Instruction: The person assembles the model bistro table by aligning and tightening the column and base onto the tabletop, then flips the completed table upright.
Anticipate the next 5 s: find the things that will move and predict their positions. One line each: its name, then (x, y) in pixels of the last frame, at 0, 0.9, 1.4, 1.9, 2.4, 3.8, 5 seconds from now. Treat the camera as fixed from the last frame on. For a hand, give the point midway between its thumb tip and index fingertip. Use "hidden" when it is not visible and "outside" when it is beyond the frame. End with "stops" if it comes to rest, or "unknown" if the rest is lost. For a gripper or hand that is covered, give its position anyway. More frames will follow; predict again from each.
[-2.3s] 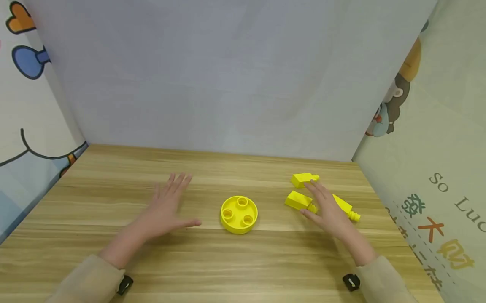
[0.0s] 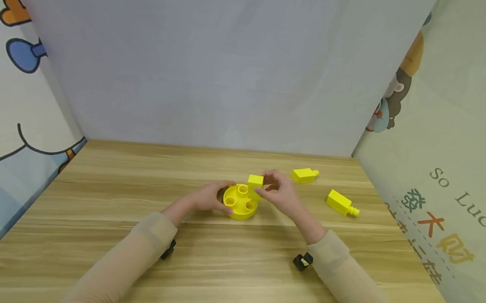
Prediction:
yellow square leg with threaded tip: (254, 189) (248, 198) (248, 196) (246, 194) (246, 194) (254, 196) (254, 201)
right hand: (253, 181) (249, 196) (242, 193) (240, 182) (243, 183) (252, 188) (251, 194)

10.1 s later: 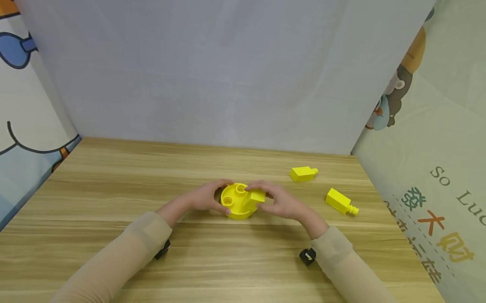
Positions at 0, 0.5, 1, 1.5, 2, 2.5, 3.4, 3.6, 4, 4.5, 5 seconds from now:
yellow square leg with threaded tip: (254, 199) (253, 200) (252, 201) (254, 204) (254, 204) (255, 203) (241, 204) (237, 203) (232, 202) (226, 195) (222, 190)
yellow square leg with threaded tip: (341, 201) (341, 201) (341, 201) (341, 201) (341, 201) (340, 204) (316, 188) (307, 183) (285, 180) (263, 183) (251, 187)
left hand: (231, 194) (231, 194) (231, 194) (239, 197) (256, 200) (257, 199) (243, 200) (239, 198) (230, 194) (222, 186) (218, 178)
right hand: (248, 195) (248, 196) (248, 198) (275, 189) (317, 188) (320, 193) (300, 173) (295, 168) (278, 168) (260, 173) (248, 178)

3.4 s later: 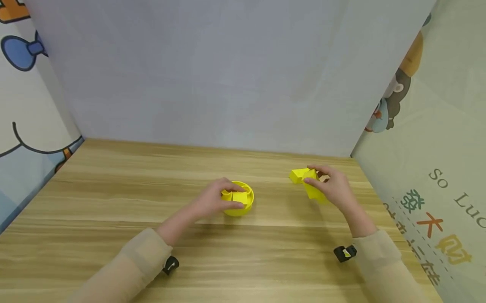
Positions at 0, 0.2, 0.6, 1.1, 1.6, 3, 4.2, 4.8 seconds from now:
round yellow tabletop with three sockets: (238, 199) (237, 198) (237, 197) (233, 195) (232, 192) stops
yellow square leg with threaded tip: (239, 200) (235, 200) (230, 198) (224, 192) (220, 186) stops
yellow square leg with threaded tip: (314, 185) (304, 179) (282, 175) (260, 178) (249, 182) (247, 186) (243, 188) (242, 191)
left hand: (241, 196) (237, 194) (228, 191) (221, 182) (218, 174) stops
right hand: (299, 171) (293, 166) (276, 166) (258, 170) (247, 175) (244, 179) (239, 184) (240, 183)

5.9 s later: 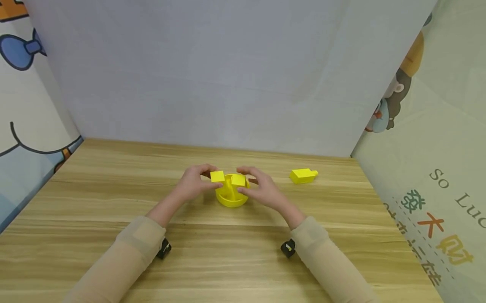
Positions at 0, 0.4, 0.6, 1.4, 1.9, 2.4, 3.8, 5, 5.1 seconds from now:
right hand: (235, 177) (235, 179) (235, 179) (237, 177) (239, 174) (241, 177) (240, 185) (259, 176) (266, 173)

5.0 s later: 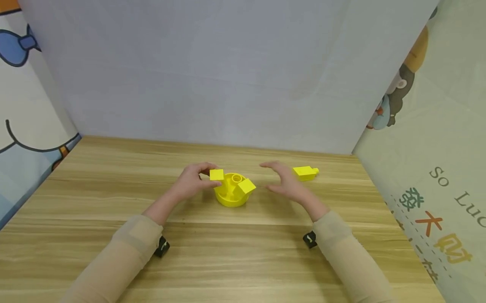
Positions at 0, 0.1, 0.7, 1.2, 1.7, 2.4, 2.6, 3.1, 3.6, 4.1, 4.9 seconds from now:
round yellow tabletop with three sockets: (231, 190) (232, 191) (235, 192) (236, 193) (237, 194) (238, 193) (239, 193) (241, 193) (240, 193) (236, 187) (236, 187)
yellow square leg with threaded tip: (219, 181) (219, 181) (222, 179) (227, 175) (227, 174) (227, 172) (229, 171) (237, 169) (242, 169) (242, 164) (241, 163)
yellow square leg with threaded tip: (244, 189) (244, 189) (241, 195) (236, 196) (236, 195) (236, 194) (236, 193) (232, 190) (229, 186) (225, 178) (225, 178)
yellow square leg with threaded tip: (305, 173) (305, 173) (301, 173) (300, 174) (298, 166) (280, 161) (274, 162) (262, 171) (255, 179) (248, 177) (250, 177)
left hand: (220, 175) (219, 175) (221, 171) (225, 167) (221, 168) (236, 190) (235, 189) (232, 185) (227, 179) (224, 171) (225, 173)
right hand: (259, 174) (266, 171) (289, 170) (293, 170) (291, 165) (277, 157) (273, 159) (262, 167) (255, 173) (249, 174) (248, 171)

